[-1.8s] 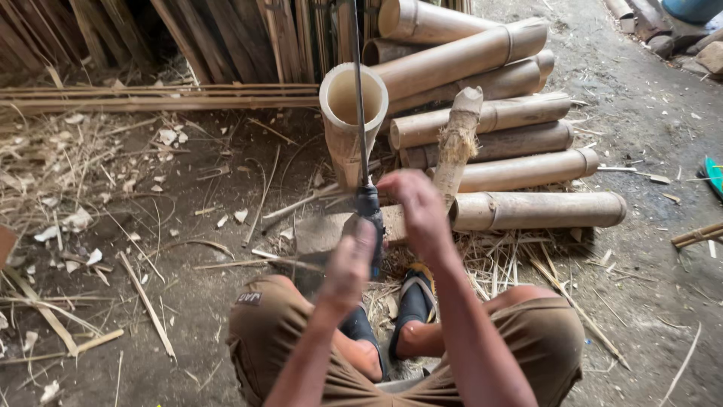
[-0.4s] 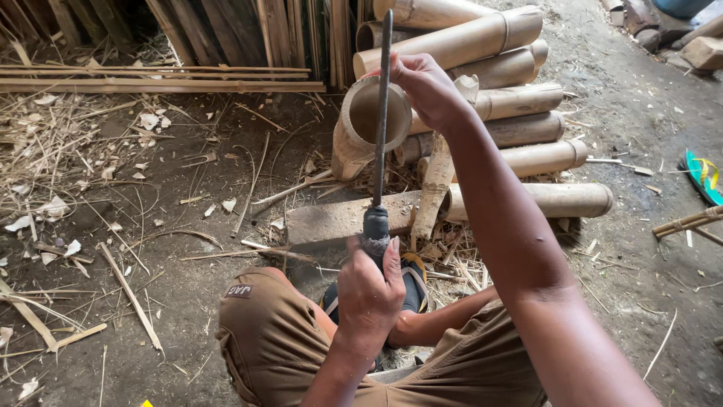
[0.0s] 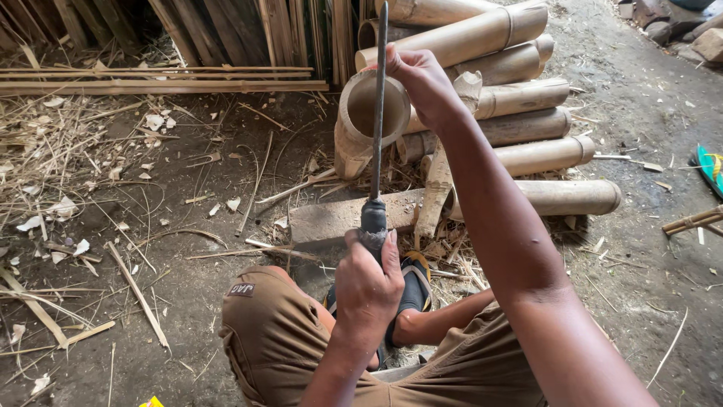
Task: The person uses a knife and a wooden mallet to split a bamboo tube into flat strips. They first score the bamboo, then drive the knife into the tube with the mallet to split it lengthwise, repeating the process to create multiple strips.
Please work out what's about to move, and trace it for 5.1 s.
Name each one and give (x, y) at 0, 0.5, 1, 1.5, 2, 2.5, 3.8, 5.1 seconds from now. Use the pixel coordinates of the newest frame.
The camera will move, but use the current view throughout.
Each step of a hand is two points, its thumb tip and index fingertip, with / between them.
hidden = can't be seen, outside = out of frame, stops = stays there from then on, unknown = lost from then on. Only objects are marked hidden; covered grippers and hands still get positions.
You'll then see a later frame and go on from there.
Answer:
long knife with dark handle: (376, 170) (372, 145) (383, 132) (385, 96) (389, 88) (385, 59) (356, 83) (352, 63)
frayed wooden mallet: (437, 181) (437, 181) (457, 138) hidden hidden hidden (558, 15) outside
pale bamboo piece: (364, 127) (429, 76) stops
left hand: (392, 234)/(372, 238) (383, 214)/(366, 220) (393, 193)/(369, 198) (392, 152)/(370, 164) (389, 135)/(360, 147) (370, 112)/(350, 127) (353, 92)/(330, 82) (330, 110)/(308, 99)
right hand: (387, 51)/(369, 72) (443, 127)/(435, 137) (414, 194)/(433, 195) (483, 130)/(532, 86) (497, 115)/(584, 24) (483, 127)/(521, 76) (440, 160)/(471, 106) (503, 117)/(540, 74)

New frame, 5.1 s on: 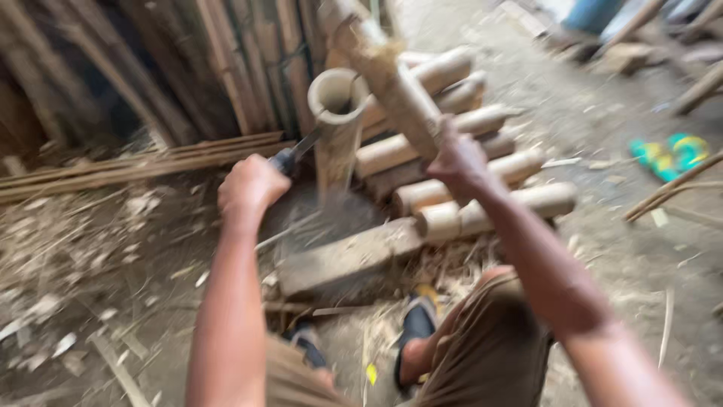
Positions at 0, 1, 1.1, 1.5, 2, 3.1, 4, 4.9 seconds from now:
long knife with dark handle: (303, 147) (302, 152) (303, 151) (305, 170) (313, 138) (317, 171) (303, 187) (306, 186)
frayed wooden mallet: (390, 85) (407, 96) (516, 56) (393, 125) (355, 104) (418, 104) (373, 125) (411, 103)
left hand: (290, 186)/(271, 180) (287, 180)/(275, 177) (288, 185)/(276, 181) (292, 185)/(283, 182) (299, 173)/(288, 165) (301, 211)/(293, 205) (285, 221)/(276, 218) (294, 218)/(282, 218)
right hand: (435, 168)/(454, 130) (409, 173)/(435, 118) (446, 109)/(488, 53) (419, 193)/(440, 150) (394, 191)/(404, 145) (399, 149)/(450, 84) (425, 184)/(432, 139) (431, 166)/(454, 126)

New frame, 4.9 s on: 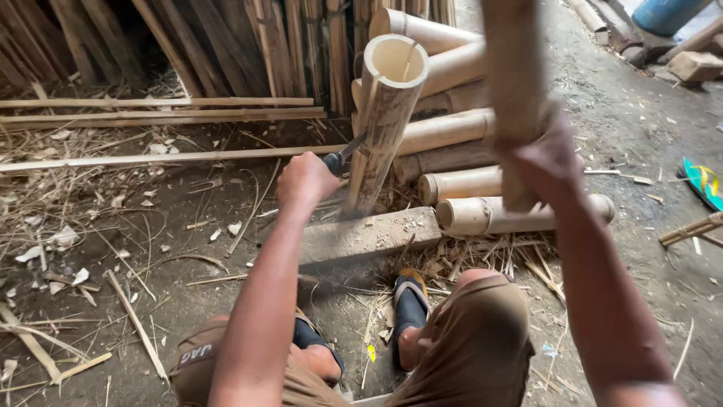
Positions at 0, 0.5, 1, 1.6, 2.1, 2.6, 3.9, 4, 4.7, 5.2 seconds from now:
long knife with dark handle: (349, 149) (357, 227) (346, 181) (331, 218) (331, 228) (335, 227) (351, 207) stops
frayed wooden mallet: (517, 74) (444, 146) (468, 72) (428, 150) (416, 206) stops
pale bamboo piece: (381, 124) (381, 124) (381, 124) (381, 124) (381, 124) (381, 124) (332, 91) (304, 97) (322, 120) (344, 116)
bamboo half-tube: hidden hidden hidden hidden hidden hidden (434, 182) (449, 175) (438, 152) (396, 182)
left hand: (330, 180)/(316, 179) (343, 207)/(336, 204) (340, 207)/(331, 209) (315, 239)/(309, 235) (310, 245)/(303, 239) (322, 251)/(314, 246) (301, 39)/(303, 18) (260, 45)/(250, 24) (273, 112)/(263, 77) (354, 118)/(316, 84)
right hand: (494, 149)/(531, 106) (459, 204)/(477, 144) (458, 140)/(478, 100) (429, 199)/(448, 166) (422, 247)/(436, 219) (421, 156)/(462, 110) (448, 213)/(470, 208) (489, 196)/(499, 191) (505, 92)/(540, 65) (437, 78)/(452, 53)

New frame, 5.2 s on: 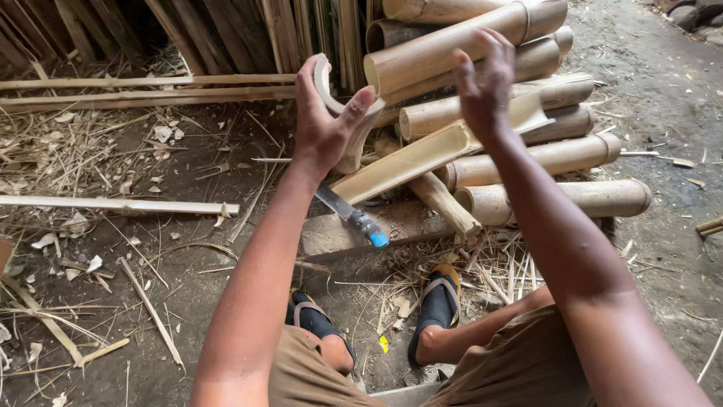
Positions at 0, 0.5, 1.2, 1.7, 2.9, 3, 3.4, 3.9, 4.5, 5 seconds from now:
long knife with dark handle: (345, 211) (331, 208) (294, 186) (276, 181) (353, 182) (351, 181) (351, 180) (353, 178) (328, 177) (324, 164)
pale bamboo piece: (348, 122) (326, 117) (325, 117) (330, 122) (338, 118) (335, 118) (333, 116) (335, 114) (323, 104) (323, 104)
left hand: (362, 100)/(319, 57) (355, 200)/(351, 207) (312, 185)/(311, 195) (313, 244)/(308, 246) (369, 253)/(362, 249) (369, 253)/(362, 251) (365, 251)/(358, 247) (361, 252)/(350, 246) (345, 256)/(336, 253) (348, 246)/(339, 239)
right hand: (457, 49)/(477, 19) (331, 102)/(326, 82) (339, 93)/(322, 52) (348, 102)/(360, 31) (362, 102)/(397, 14) (364, 101)/(408, 8) (358, 94)/(361, 39) (371, 89)/(366, 48) (419, 179)/(419, 183) (454, 220)/(458, 204)

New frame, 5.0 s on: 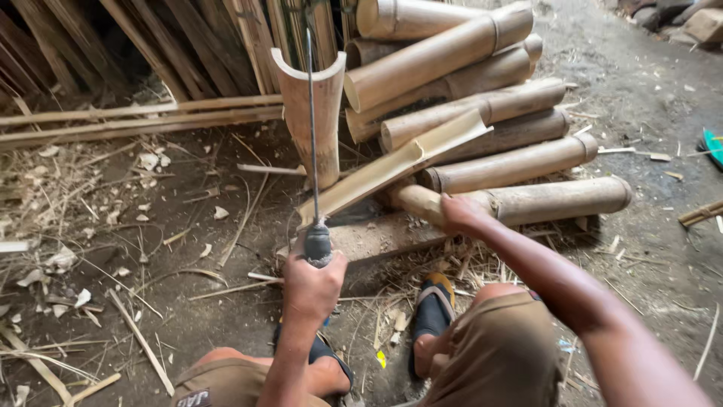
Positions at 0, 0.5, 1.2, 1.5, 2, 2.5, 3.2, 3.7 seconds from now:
long knife with dark handle: (314, 175) (308, 187) (294, 179) (294, 176) (273, 169) (275, 167) (288, 169) (299, 179)
frayed wooden mallet: (424, 203) (464, 160) (320, 50) (353, 51) (413, 44) (277, 92) (308, 86) (294, 111)
left hand: (342, 252)/(333, 246) (342, 236)/(335, 232) (329, 216)/(322, 213) (332, 215)/(327, 218) (298, 201)/(290, 207) (295, 205)/(291, 210) (314, 213)/(312, 219) (322, 220)/(321, 229)
right hand: (447, 224)/(450, 209) (510, 210)/(506, 159) (396, 149)/(418, 58) (396, 99)/(398, 23) (393, 68)/outside (353, 179)/(357, 128) (357, 161)/(369, 121) (351, 188)/(357, 148)

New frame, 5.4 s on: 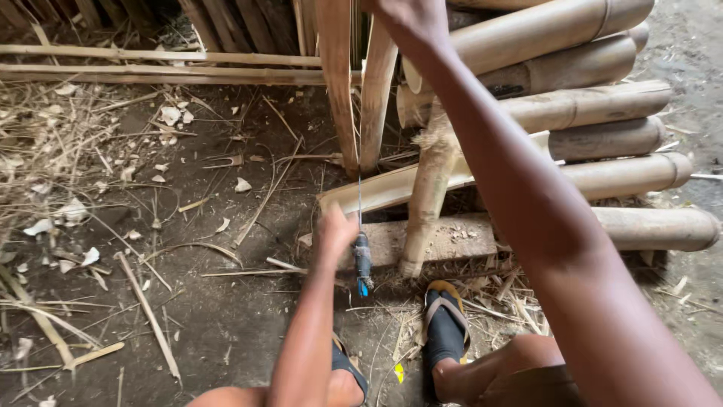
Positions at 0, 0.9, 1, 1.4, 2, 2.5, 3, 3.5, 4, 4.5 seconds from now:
pale bamboo piece: (338, 85) (213, 176) (225, 160) (316, 159) (338, 219) (624, 276) outside outside outside outside
split bamboo strip: hidden (477, 120) (455, 135) (384, 215) (415, 399) outside outside outside outside outside
left hand: (358, 213)/(338, 210) (110, 154)/(97, 156) (152, 142)/(133, 127) (347, 171)/(326, 123) (343, 238)/(373, 238) (567, 351)/(568, 319) outside outside outside (557, 326)/(560, 320)

